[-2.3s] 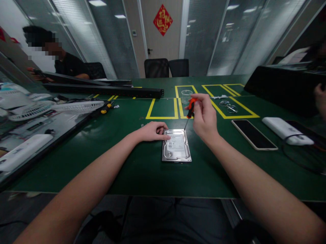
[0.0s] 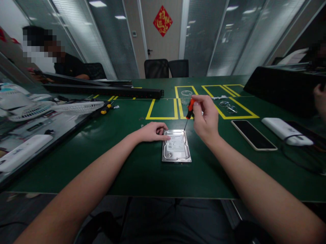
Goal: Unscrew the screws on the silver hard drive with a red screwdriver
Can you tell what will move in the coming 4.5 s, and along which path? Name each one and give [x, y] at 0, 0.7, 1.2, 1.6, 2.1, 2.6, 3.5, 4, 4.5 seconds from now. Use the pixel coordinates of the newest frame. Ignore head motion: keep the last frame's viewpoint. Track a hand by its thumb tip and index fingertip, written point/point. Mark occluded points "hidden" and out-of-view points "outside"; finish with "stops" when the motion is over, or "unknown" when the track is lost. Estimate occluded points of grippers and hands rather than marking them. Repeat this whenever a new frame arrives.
right hand: [196, 102]/[190, 99] [193, 104]/[190, 98] [190, 105]/[189, 98] [193, 104]/[188, 98] [195, 103]/[189, 98] [193, 103]/[190, 98] [190, 105]/[192, 99] stops

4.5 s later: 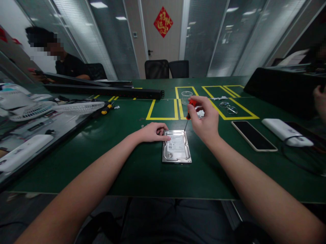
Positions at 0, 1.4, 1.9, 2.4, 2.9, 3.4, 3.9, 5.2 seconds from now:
right hand: [189, 106]/[189, 99] [193, 104]/[190, 100] [192, 105]/[193, 99] [189, 106]/[191, 101] [196, 105]/[188, 100] [195, 105]/[188, 99] [192, 105]/[191, 100] [197, 105]/[189, 99]

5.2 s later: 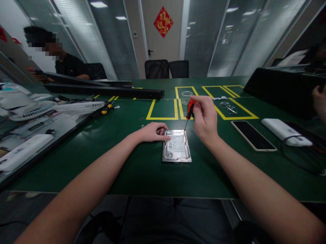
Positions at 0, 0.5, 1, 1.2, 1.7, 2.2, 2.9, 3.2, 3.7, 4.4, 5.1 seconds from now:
right hand: [197, 105]/[189, 99] [196, 104]/[190, 99] [193, 105]/[191, 99] [193, 105]/[192, 99] [189, 106]/[192, 100] [194, 106]/[189, 99] [193, 106]/[190, 99] [191, 107]/[190, 100] [189, 107]/[193, 99] [187, 107]/[191, 100] [197, 105]/[189, 99]

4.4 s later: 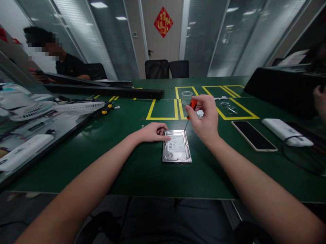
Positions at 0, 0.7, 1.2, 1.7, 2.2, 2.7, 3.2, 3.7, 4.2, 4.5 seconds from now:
right hand: [188, 107]/[191, 100] [197, 105]/[189, 99] [196, 105]/[190, 99] [194, 105]/[192, 99] [191, 106]/[193, 100] [191, 106]/[191, 100] [196, 106]/[190, 99] stops

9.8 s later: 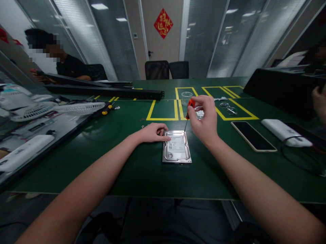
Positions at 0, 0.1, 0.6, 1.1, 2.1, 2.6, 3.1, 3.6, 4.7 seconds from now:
right hand: [190, 108]/[190, 101] [190, 108]/[190, 101] [191, 108]/[193, 99] [191, 107]/[194, 100] [193, 108]/[192, 101] [190, 108]/[191, 101] [191, 108]/[190, 100] [196, 105]/[191, 100] [195, 105]/[192, 100]

